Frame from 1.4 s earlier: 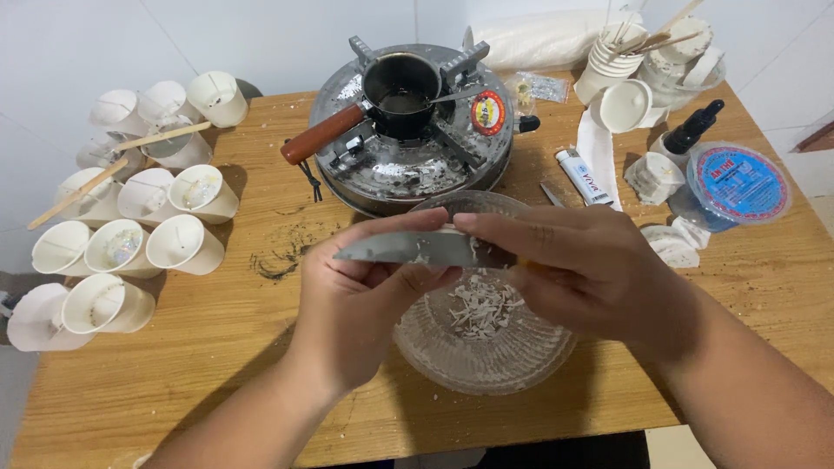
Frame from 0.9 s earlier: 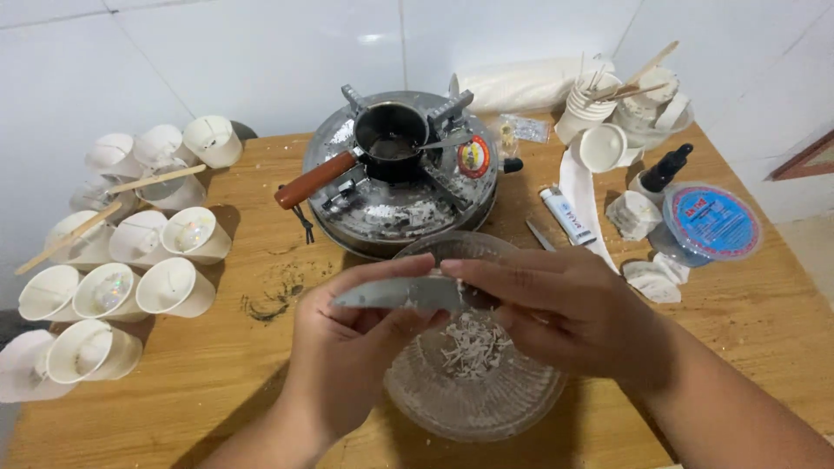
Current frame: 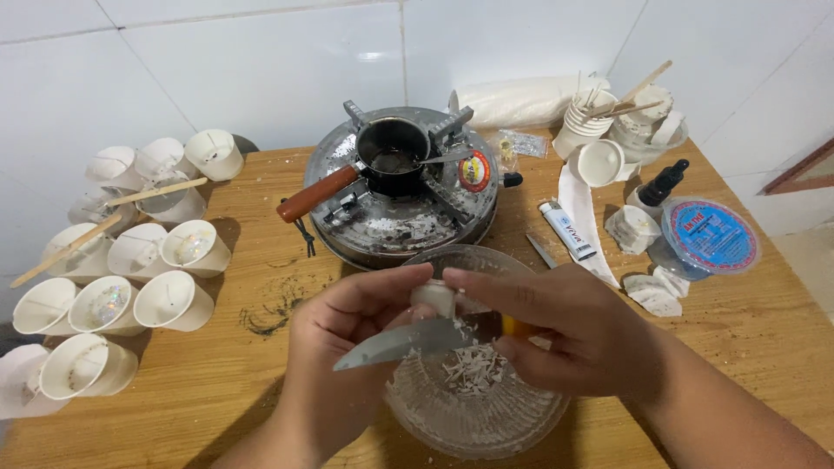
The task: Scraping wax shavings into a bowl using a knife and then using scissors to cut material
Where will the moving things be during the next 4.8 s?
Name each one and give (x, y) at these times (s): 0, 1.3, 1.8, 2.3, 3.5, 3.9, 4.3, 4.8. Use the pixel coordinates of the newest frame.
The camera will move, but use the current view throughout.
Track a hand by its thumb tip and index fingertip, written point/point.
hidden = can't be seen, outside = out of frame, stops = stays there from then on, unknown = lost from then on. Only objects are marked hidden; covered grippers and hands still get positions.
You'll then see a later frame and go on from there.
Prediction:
knife with yellow handle: (446, 334) (442, 336) (444, 340) (440, 339) (445, 313) (444, 329) (446, 314) (446, 317)
small white wax chunk: (433, 301) (435, 303) (435, 305) (436, 302) (447, 292) (437, 299) (448, 291) (449, 295)
left hand: (421, 313)/(423, 274) (428, 319)/(425, 280) (426, 325)/(425, 280) (430, 323)/(424, 279) (434, 326)/(432, 284) (432, 327)/(424, 278) (439, 328)/(434, 286) (438, 330)/(436, 290)
right hand: (500, 338)/(454, 278) (494, 343)/(453, 278) (494, 349)/(453, 279) (490, 347)/(453, 279) (500, 325)/(460, 280) (501, 331)/(454, 280) (498, 326)/(462, 283) (503, 320)/(466, 286)

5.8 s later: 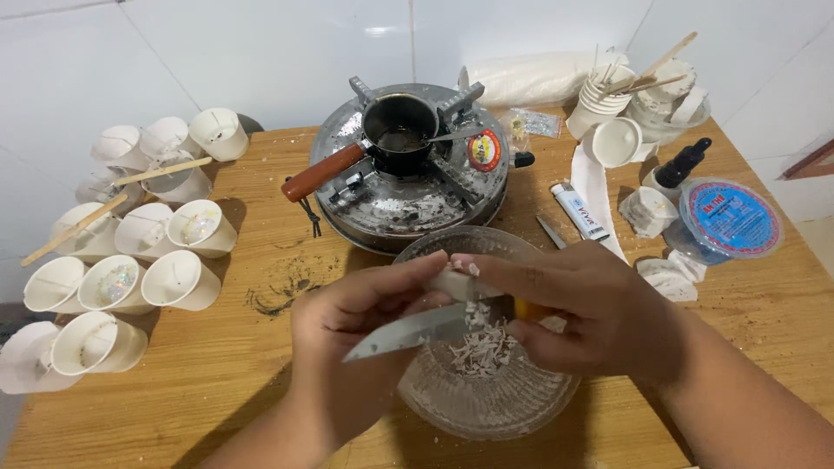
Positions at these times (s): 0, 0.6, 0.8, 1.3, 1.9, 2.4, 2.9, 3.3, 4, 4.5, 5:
knife with yellow handle: (452, 320) (454, 319) (451, 307) (454, 315) (456, 317) (463, 319) (459, 320) (461, 294) (462, 299) (461, 302) (457, 329)
right hand: (505, 321)/(469, 266) (508, 323)/(471, 265) (510, 314)/(473, 267) (512, 322)/(474, 265) (510, 319)/(472, 266) (520, 324)/(474, 258) (510, 326)/(471, 259) (519, 314)/(480, 264) (524, 319)/(482, 269) (516, 317)/(475, 267) (513, 337)/(470, 262)

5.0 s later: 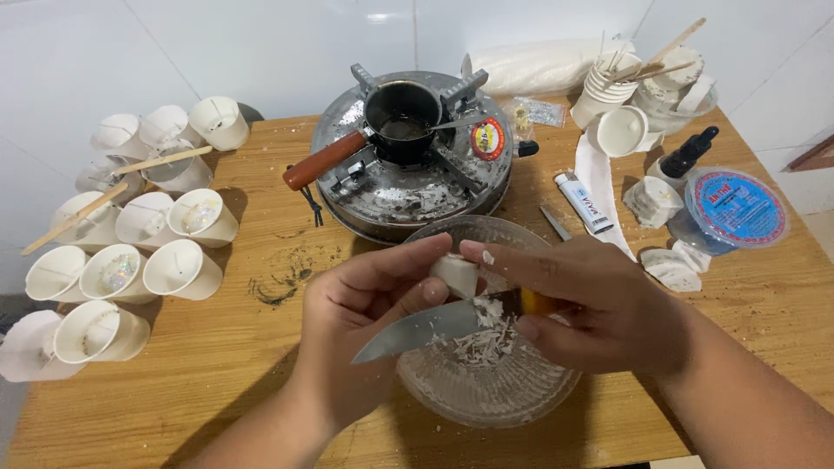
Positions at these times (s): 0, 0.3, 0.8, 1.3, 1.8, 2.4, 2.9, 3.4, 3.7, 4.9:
knife with yellow handle: (461, 318) (460, 317) (459, 289) (459, 310) (463, 307) (463, 288) (460, 287) (458, 299) (463, 298) (460, 312)
left hand: (439, 290)/(442, 244) (440, 289)/(442, 243) (448, 298)/(447, 254) (439, 289)/(443, 245) (436, 285)/(440, 239) (452, 294)/(459, 250) (453, 299)/(453, 248) (444, 292)/(440, 246) stops
right hand: (517, 326)/(474, 251) (516, 324)/(475, 248) (522, 305)/(478, 255) (515, 322)/(473, 250) (524, 314)/(484, 242) (527, 306)/(480, 257) (527, 305)/(487, 262) (524, 311)/(487, 260) (525, 316)/(480, 255) (521, 324)/(476, 249)

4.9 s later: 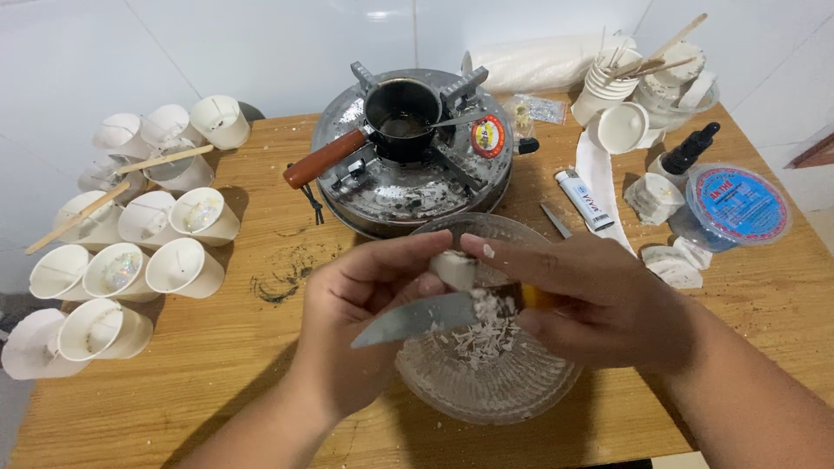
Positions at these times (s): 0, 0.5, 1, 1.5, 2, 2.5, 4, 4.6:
knife with yellow handle: (459, 309) (452, 293) (458, 302) (462, 279) (461, 315) (474, 322) (490, 293) (482, 294)
left hand: (435, 287)/(440, 244) (447, 285)/(445, 247) (445, 287)/(443, 248) (444, 289)/(450, 257) (441, 286)/(438, 213) (430, 279)/(442, 246) (491, 339)/(518, 301) (531, 388)/(514, 291)
right hand: (520, 320)/(475, 246) (515, 305)/(476, 250) (522, 315)/(479, 250) (524, 298)/(484, 252) (525, 322)/(472, 249) (543, 324)/(488, 278) (518, 314)/(559, 291) (526, 309)/(568, 312)

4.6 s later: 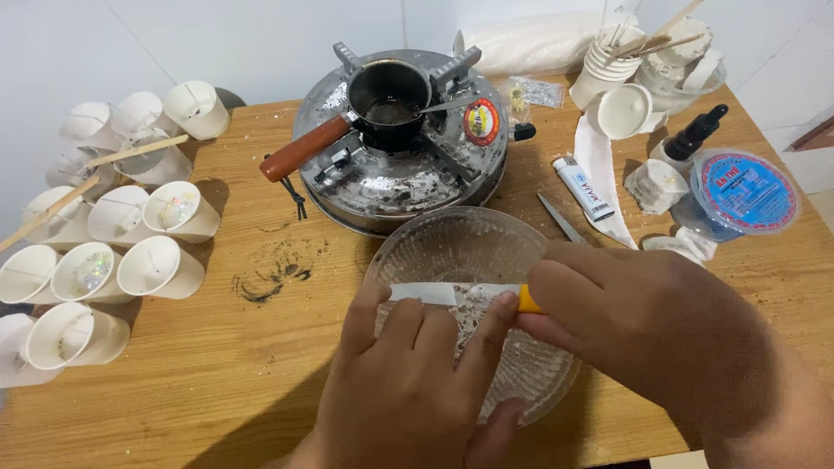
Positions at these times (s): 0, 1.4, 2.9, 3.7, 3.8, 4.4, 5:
knife with yellow handle: (474, 294) (576, 269) (536, 256) (440, 302) (438, 298) (438, 307) (442, 273)
left hand: (527, 398)/(509, 293) (473, 350)/(449, 284) (401, 260)/(414, 210) (394, 260)/(412, 221) (393, 261)/(419, 220) (408, 272)/(424, 219) (390, 268)/(408, 219)
right hand: (521, 311)/(566, 314) (620, 293)/(691, 270) (551, 258)/(480, 204) (482, 321)/(447, 240) (482, 320)/(444, 235) (485, 326)/(448, 237) (495, 303)/(450, 233)

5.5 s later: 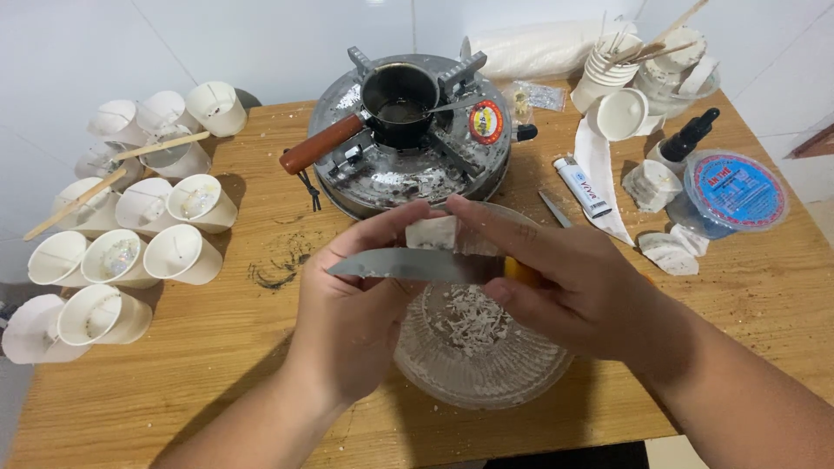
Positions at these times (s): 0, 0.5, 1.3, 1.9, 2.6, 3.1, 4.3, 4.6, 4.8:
small white wax chunk: (431, 234) (432, 240) (433, 243) (441, 241) (436, 248) (436, 247) (439, 249) (448, 240) (442, 273)
left hand: (429, 261)/(420, 210) (438, 265)/(426, 219) (436, 266)/(425, 224) (443, 283)/(429, 233) (442, 274)/(427, 229) (442, 276)/(427, 228) (438, 272)/(428, 232) (448, 287)/(436, 237) (449, 289)/(440, 239)
right hand: (494, 285)/(464, 199) (493, 289)/(461, 211) (496, 299)/(458, 211) (501, 289)/(461, 221) (496, 300)/(460, 216) (496, 305)/(461, 215) (502, 302)/(460, 220) (500, 284)/(459, 226) (503, 284)/(464, 228)

